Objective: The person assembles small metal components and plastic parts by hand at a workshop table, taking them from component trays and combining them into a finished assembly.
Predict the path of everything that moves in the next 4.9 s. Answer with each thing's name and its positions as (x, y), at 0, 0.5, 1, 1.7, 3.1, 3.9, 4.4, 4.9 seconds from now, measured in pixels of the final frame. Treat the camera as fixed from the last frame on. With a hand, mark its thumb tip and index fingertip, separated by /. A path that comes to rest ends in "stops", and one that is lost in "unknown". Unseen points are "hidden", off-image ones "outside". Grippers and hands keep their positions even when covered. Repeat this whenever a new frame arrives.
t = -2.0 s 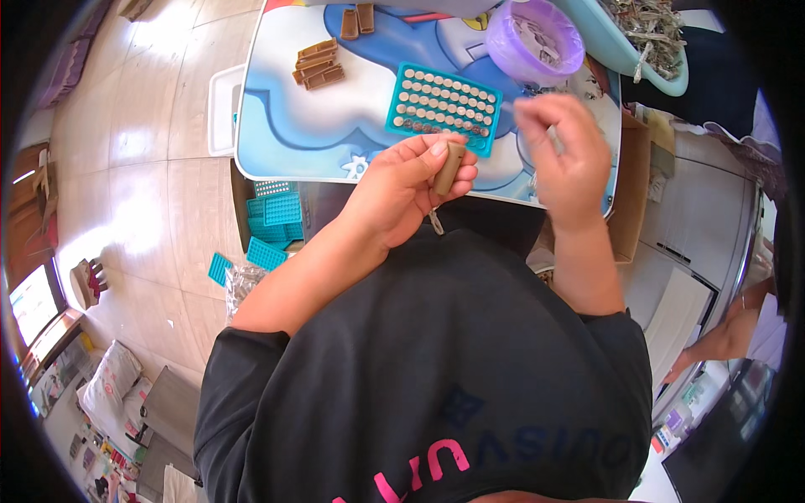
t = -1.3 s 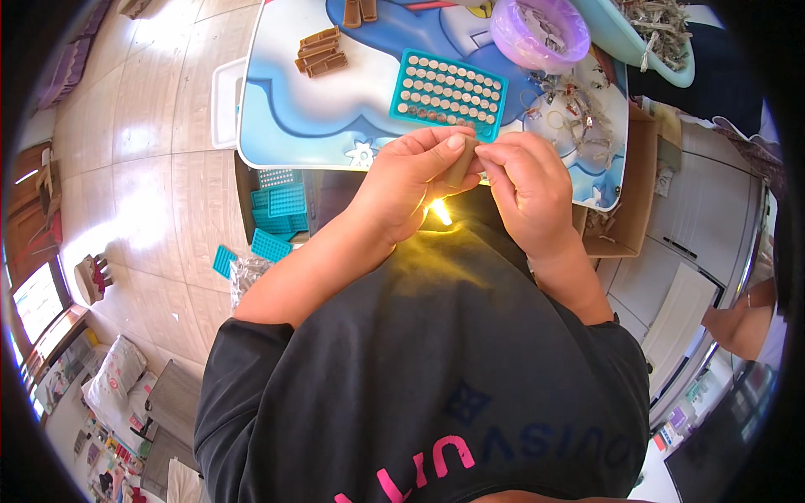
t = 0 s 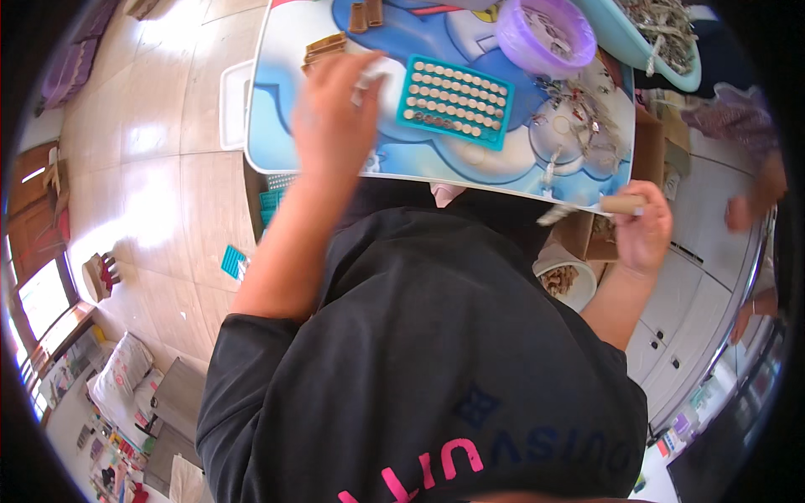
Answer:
bundled LED wire with metal contacts: (551, 170) (551, 170) (566, 165) (604, 186) (581, 163) (586, 164) (580, 166) (575, 167)
left hand: (381, 80)/(376, 59) (341, 56)/(334, 46) (463, 147)/(472, 151) (551, 133)/(552, 149) (568, 144)/(565, 148) (578, 159)/(572, 160) (576, 153)/(568, 157) (563, 132)/(558, 144)
right hand: (651, 207)/(630, 186) (646, 202)/(645, 202) (565, 149)/(568, 149) (609, 175)/(613, 180) (580, 174)/(572, 177) (583, 172)/(582, 186) (575, 176)/(576, 192) (570, 182)/(577, 193)

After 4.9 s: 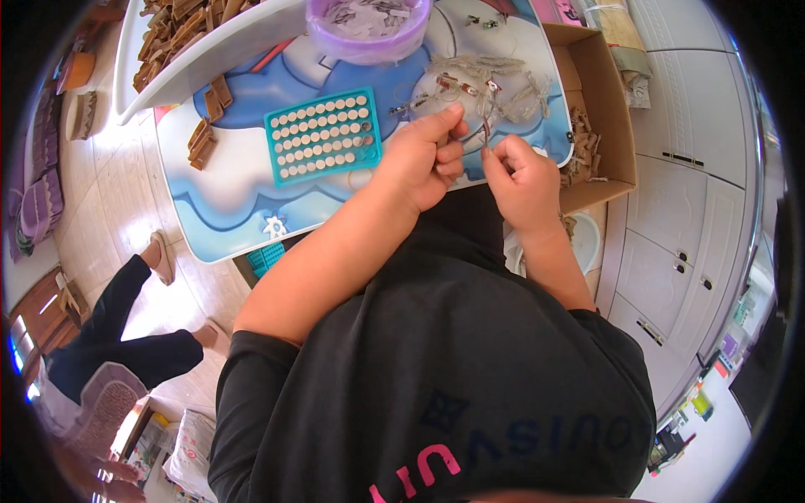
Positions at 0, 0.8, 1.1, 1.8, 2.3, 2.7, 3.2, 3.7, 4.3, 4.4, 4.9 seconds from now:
brown plastic half shell: hidden hidden hidden (328, 214) (328, 212) (327, 211) (335, 204) (316, 187) (281, 188) (288, 192) (293, 193)
bundled LED wire with metal contacts: (485, 136) (424, 174) (371, 179) (346, 260) (343, 272) (338, 279) (335, 268) (330, 249) (333, 244) (327, 241) (333, 251)
left hand: (452, 105)/(453, 121) (412, 180)/(419, 175) (358, 182)/(365, 184) (351, 198)/(355, 200) (330, 195)/(348, 210) (296, 183)/(335, 163) (307, 184)/(336, 156) (300, 173)/(310, 151) (257, 180)/(260, 162) (264, 182)/(267, 163) (275, 181)/(278, 165)
right hand: (488, 153)/(501, 162) (434, 188)/(431, 204) (395, 201)/(394, 175) (380, 198)/(376, 187) (377, 180)/(378, 176) (360, 190)/(362, 184) (337, 189)/(336, 182) (321, 214)/(330, 167) (350, 222)/(358, 217) (346, 224)/(357, 215) (327, 212)/(332, 205)

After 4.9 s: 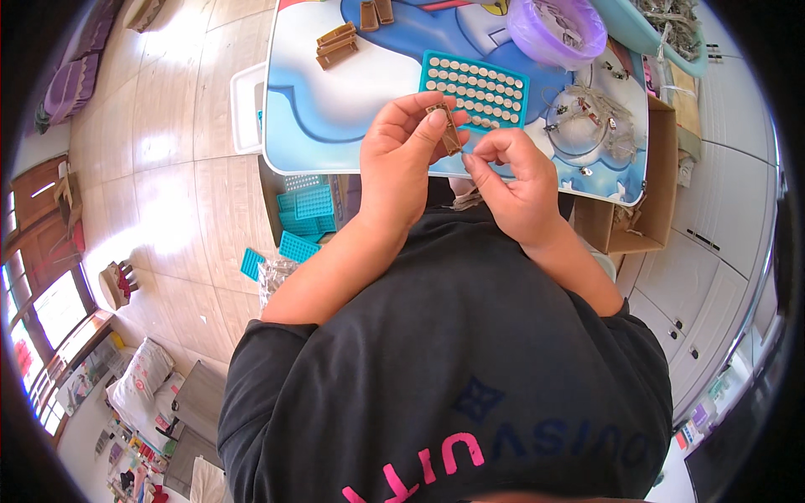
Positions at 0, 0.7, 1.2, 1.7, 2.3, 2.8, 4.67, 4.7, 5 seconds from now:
brown plastic half shell: (447, 130) (453, 143) (452, 167) (424, 144) (427, 143) (427, 143) (418, 150) (417, 150) (414, 144)
bundled LED wire with metal contacts: (465, 200) (451, 185) (450, 207) (427, 182) (437, 183) (439, 184) (441, 189) (440, 188) (433, 183)
left hand: (439, 109)/(438, 97) (442, 119)/(452, 106) (448, 147)/(456, 136) (411, 128)/(420, 120) (418, 130)/(423, 119) (417, 129)/(422, 119) (408, 129)/(418, 124) (408, 128)/(418, 123) (404, 122)/(412, 118)
right hand: (470, 162)/(484, 156) (463, 159)/(465, 145) (467, 149)/(470, 143) (466, 122)/(469, 114) (451, 120)/(455, 111) (449, 125)/(457, 118) (384, 63)/(377, 52) (372, 55)/(365, 45) (359, 55)/(357, 49)

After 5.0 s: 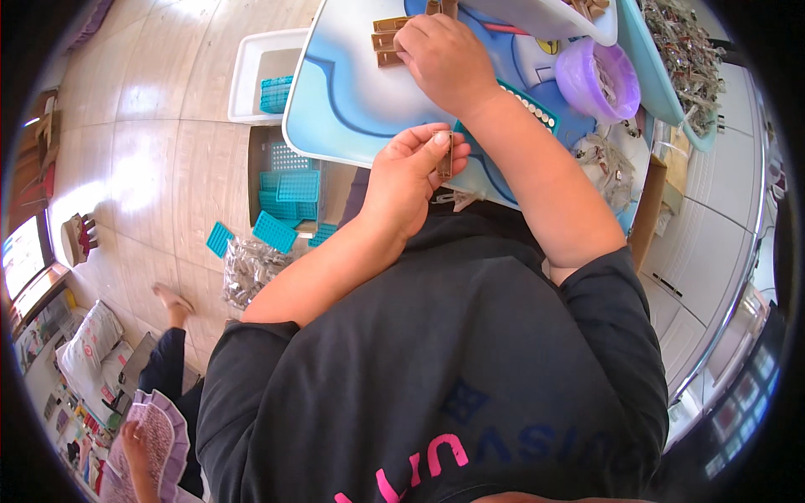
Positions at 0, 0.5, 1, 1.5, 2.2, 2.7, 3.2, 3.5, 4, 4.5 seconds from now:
brown plastic half shell: (445, 156) (461, 161) (488, 184) (497, 184) (500, 184) (506, 191) (530, 182) (519, 182) (500, 185) (502, 187)
bundled LED wire with metal contacts: (455, 197) (464, 205) (481, 218) (486, 223) (488, 223) (493, 226) (499, 229) (491, 229) (484, 224) (489, 231)
brown plastic half shell cover: (385, 41) (473, 149) (521, 184) (505, 185) (508, 185) (512, 189) (535, 181) (525, 181) (505, 186) (506, 188)
left hand: (443, 132)/(448, 130) (453, 138)/(464, 136) (491, 150)/(503, 151) (485, 144)/(514, 158) (489, 150)/(519, 158) (516, 199)/(517, 149) (514, 192)/(513, 181) (515, 179)/(527, 161) (503, 164)/(519, 159) (500, 160)/(516, 163)
right hand: (407, 51)/(409, 45) (476, 171)/(484, 156) (497, 211)/(555, 140) (488, 206)/(538, 141) (488, 210)/(539, 144) (518, 194)/(519, 165) (555, 185)/(547, 165) (572, 146)/(576, 127) (595, 62)/(596, 57) (623, 98)/(624, 87)

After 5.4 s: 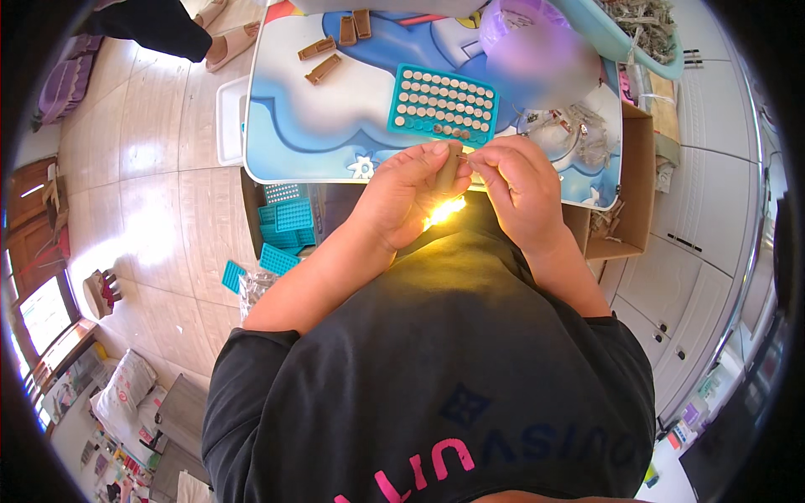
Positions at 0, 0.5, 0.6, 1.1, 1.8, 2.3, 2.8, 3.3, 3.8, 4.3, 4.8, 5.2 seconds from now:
brown plastic half shell: (448, 167) (451, 170) (453, 175) (454, 175) (547, 201) (638, 225) hidden hidden hidden hidden hidden hidden
bundled LED wire with metal contacts: (444, 211) (442, 213) (443, 215) (445, 219) (478, 227) hidden hidden hidden hidden hidden hidden hidden
brown plastic half shell cover: (449, 167) (452, 170) (454, 175) (455, 175) (547, 199) (638, 225) hidden hidden hidden hidden hidden hidden
brown plastic half shell: (317, 49) (317, 49) (317, 49) (317, 49) (317, 49) (310, 38) (372, 105) (491, 189) (512, 157) (510, 159) (508, 163) (481, 165)
bundled LED wire with metal contacts: hidden hidden hidden hidden (586, 80) (586, 80) (586, 80) (586, 80) (586, 80) (588, 93) (631, 167) (494, 164)
left hand: (439, 143)/(461, 150) (443, 150)/(466, 152) (445, 151)/(464, 152) (450, 152)/(466, 158) (421, 107)/(426, 102) (308, 40)/(302, 36) (370, 81)/(389, 70) (518, 161)/(526, 168) (532, 131)/(530, 134) (529, 146)/(500, 128) (545, 161)/(549, 133) (471, 168)/(473, 171)
right hand: (479, 168)/(482, 158) (477, 175)/(481, 162) (478, 175)/(482, 164) (477, 177)/(481, 167) (559, 207)/(556, 180) (641, 227)/(643, 227) (550, 168)/(562, 163) (603, 157)/(600, 151) (612, 173)/(615, 168) (580, 98)/(584, 93) (611, 169)/(615, 155) (490, 176)/(501, 155)

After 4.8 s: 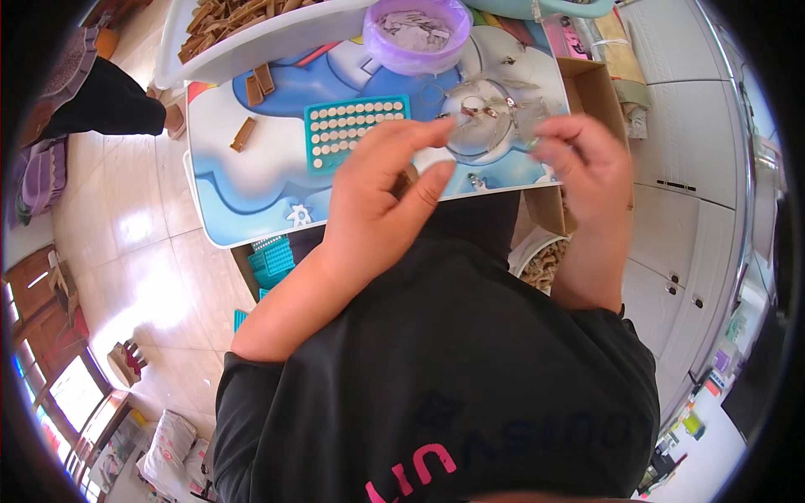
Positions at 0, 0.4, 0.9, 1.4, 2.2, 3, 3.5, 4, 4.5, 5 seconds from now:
brown plastic half shell: (404, 182) (382, 191) (361, 200) (344, 208) (348, 210) (333, 187) (332, 188) (337, 195) (347, 217) (307, 198)
bundled LED wire with metal contacts: (533, 143) (395, 186) (369, 186) (335, 203) (348, 259) (346, 226) (343, 239) (346, 241) (340, 261) (319, 239)
left hand: (445, 166)/(444, 134) (388, 191)/(395, 191) (361, 182)/(380, 186) (323, 168)/(359, 159) (339, 180)/(359, 153) (325, 174)/(320, 148) (327, 172)/(323, 150) (331, 177)/(326, 153) (342, 192)/(352, 180) (300, 181)/(317, 172)
right hand: (536, 145)/(538, 127) (409, 193)/(414, 168) (402, 178)/(405, 172) (366, 185)/(372, 178) (361, 182)/(371, 176) (364, 208)/(368, 195) (357, 218)/(351, 206) (353, 209)/(348, 191) (357, 189)/(354, 183) (336, 161)/(332, 156)

